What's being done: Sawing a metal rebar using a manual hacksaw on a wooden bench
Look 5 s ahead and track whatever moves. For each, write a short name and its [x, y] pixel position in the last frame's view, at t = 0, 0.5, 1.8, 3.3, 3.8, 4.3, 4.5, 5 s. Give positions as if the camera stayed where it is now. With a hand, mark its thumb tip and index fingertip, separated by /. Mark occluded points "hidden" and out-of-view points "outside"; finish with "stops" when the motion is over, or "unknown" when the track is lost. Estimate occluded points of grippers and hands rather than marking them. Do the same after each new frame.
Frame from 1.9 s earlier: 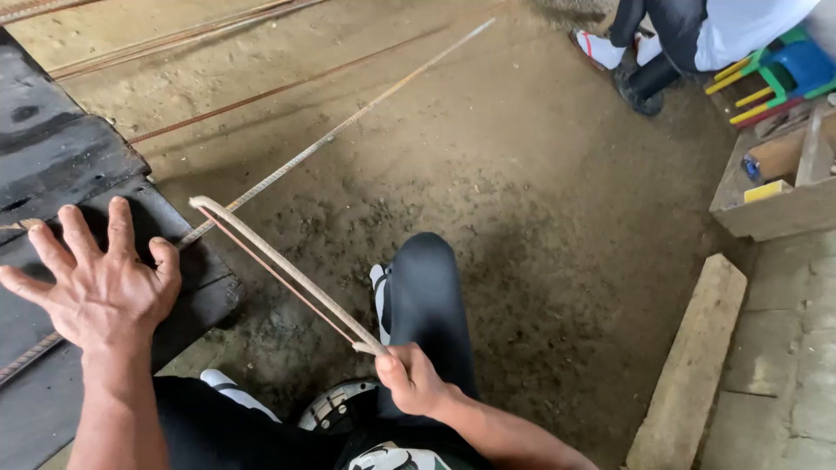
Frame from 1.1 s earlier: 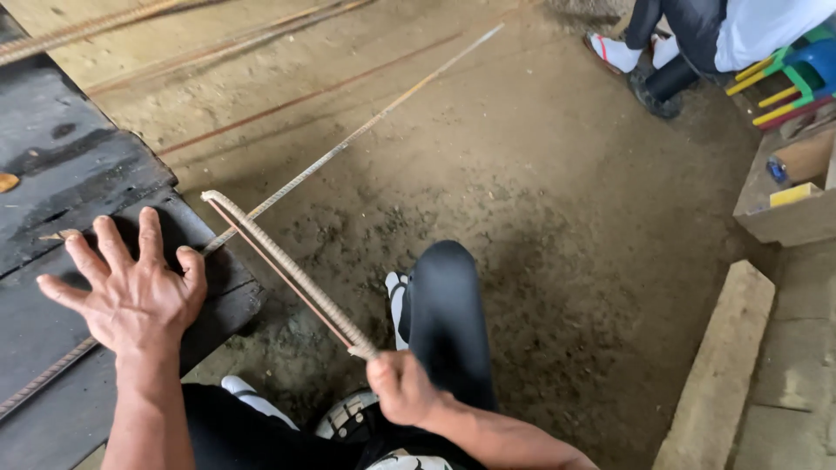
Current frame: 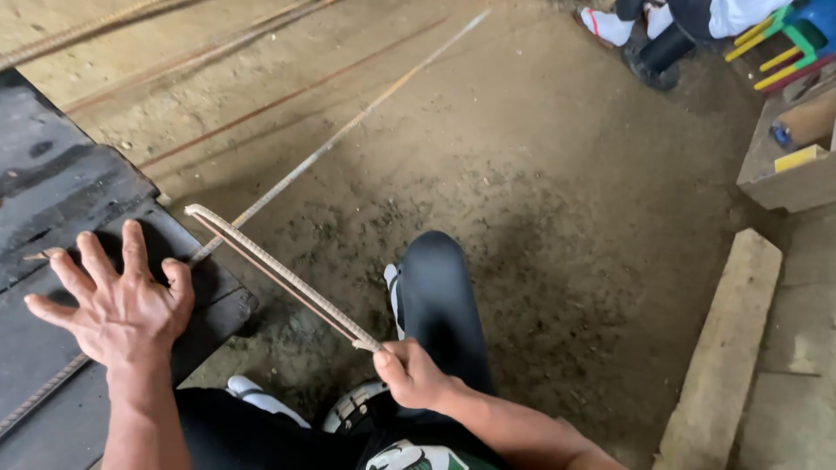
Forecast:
hacksaw with bent rebar frame: [287, 275] [224, 215] [179, 181] [194, 156] [274, 205] [341, 265] [275, 204] [204, 192]
right hand: [376, 354]/[402, 370] [309, 292]/[320, 325] [274, 285]/[296, 294] [291, 221]/[292, 251] [365, 274]/[360, 278] [411, 340]/[428, 358] [368, 280]/[363, 286] [285, 259]/[290, 293]

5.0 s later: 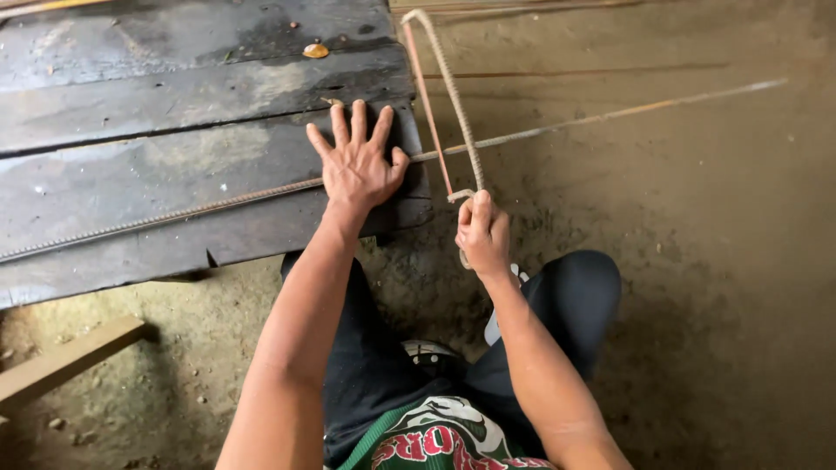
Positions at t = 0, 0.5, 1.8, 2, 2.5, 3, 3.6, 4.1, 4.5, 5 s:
hacksaw with bent rebar frame: [453, 115] [469, 184] [479, 234] [450, 123] [477, 234] [439, 106] [464, 153] [479, 234] [442, 89] [471, 195]
right hand: [475, 201]/[458, 230] [493, 268]/[482, 300] [504, 327]/[495, 358] [474, 216]/[466, 252] [506, 328]/[506, 357] [462, 194]/[446, 221] [480, 201]/[461, 243] [513, 334]/[511, 357] [468, 165]/[453, 208] [495, 284]/[485, 317]

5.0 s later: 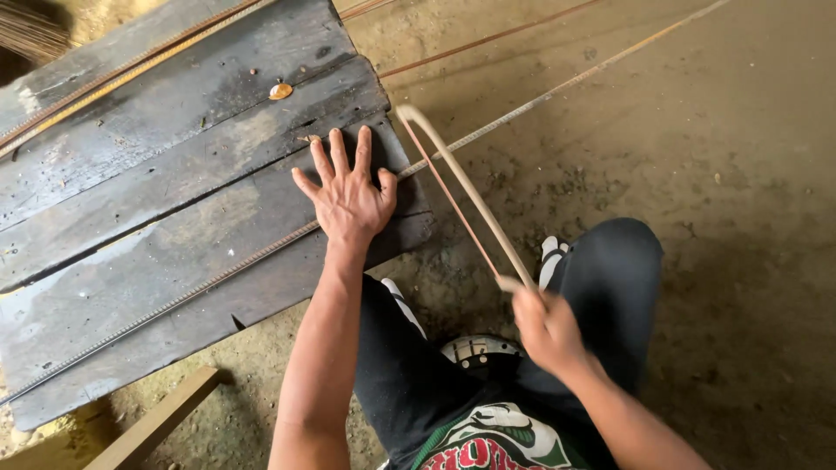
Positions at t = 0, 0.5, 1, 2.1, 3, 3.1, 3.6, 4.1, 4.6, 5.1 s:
hacksaw with bent rebar frame: [470, 200] [465, 196] [417, 99] [491, 239] [438, 124] [415, 90] [506, 195] [478, 188] [424, 82] [451, 132]
right hand: [516, 290]/[514, 324] [508, 290]/[503, 321] [467, 185]/[461, 229] [550, 346]/[555, 378] [491, 211]/[490, 262] [462, 163]/[456, 216] [559, 281]/[561, 306] [495, 220]/[502, 266] [481, 144]/[478, 197] unknown

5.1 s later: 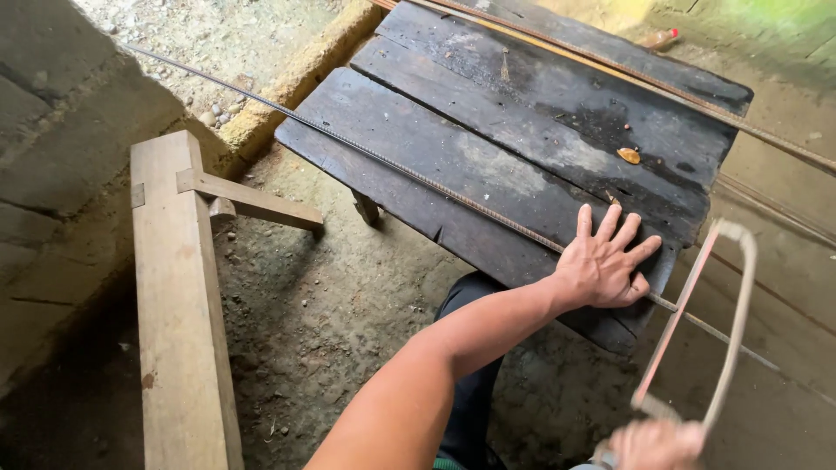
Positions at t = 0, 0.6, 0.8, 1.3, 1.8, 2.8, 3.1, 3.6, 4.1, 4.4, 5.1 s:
hacksaw with bent rebar frame: [723, 312] [690, 365] [745, 247] [680, 387] [707, 320] [643, 384] [705, 273] [691, 347] [649, 396] [731, 255] [694, 331]
left hand: [638, 279]/[656, 237] [633, 275]/[656, 234] [630, 277]/[653, 238] [628, 275]/[649, 235] stops

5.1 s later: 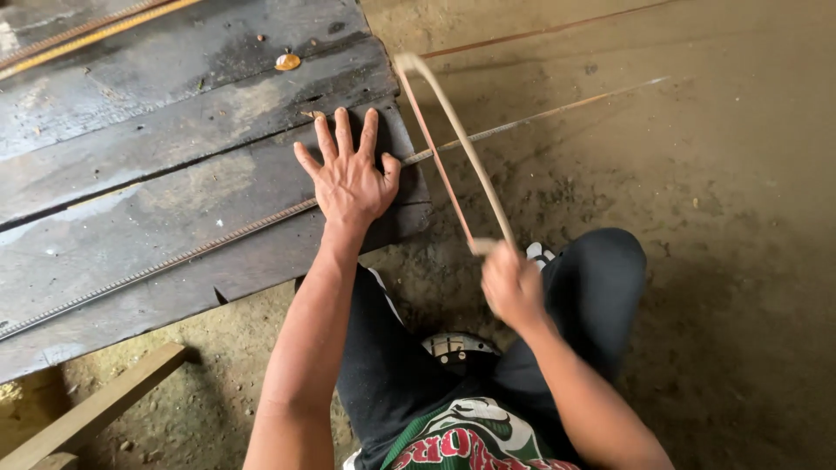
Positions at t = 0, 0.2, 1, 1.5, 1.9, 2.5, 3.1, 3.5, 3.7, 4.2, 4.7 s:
hacksaw with bent rebar frame: [465, 154] [429, 71] [436, 72] [467, 147] [484, 193] [450, 116] [431, 78] [491, 212] [448, 90] [498, 213] [490, 198]
right hand: [502, 243]/[508, 280] [458, 145]/[449, 190] [477, 162]/[469, 206] [499, 239]/[503, 281] [527, 281]/[522, 331] [482, 204]/[475, 248] [463, 163]/[458, 211] [526, 305]/[525, 345] [483, 190]/[474, 233] [534, 308]/[523, 331] [528, 297]/[525, 337]

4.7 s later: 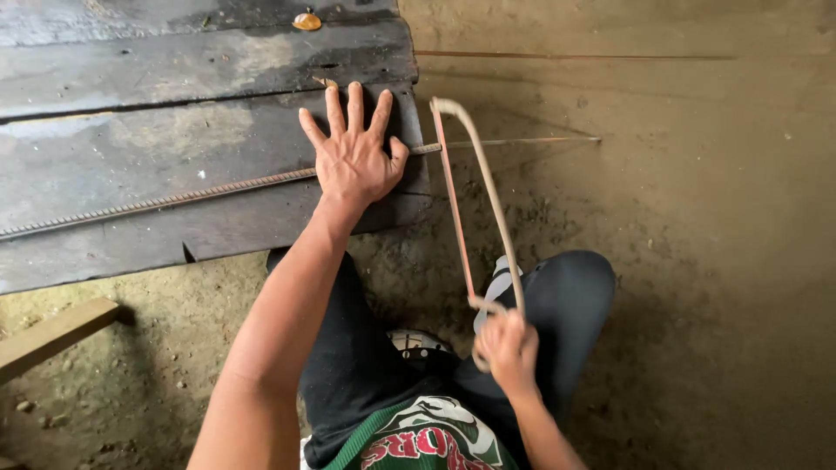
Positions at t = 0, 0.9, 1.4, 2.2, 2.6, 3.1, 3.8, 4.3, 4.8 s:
hacksaw with bent rebar frame: [489, 208] [497, 207] [456, 71] [478, 159] [475, 175] [462, 79] [470, 71] [483, 169] [492, 209]
right hand: [510, 309]/[499, 348] [533, 301]/[520, 346] [470, 178]/[450, 193] [512, 254]/[494, 286] [510, 276]/[485, 311] [491, 169]/[466, 217] [497, 163]/[470, 211] [522, 271]/[498, 309] [513, 316]/[510, 349]

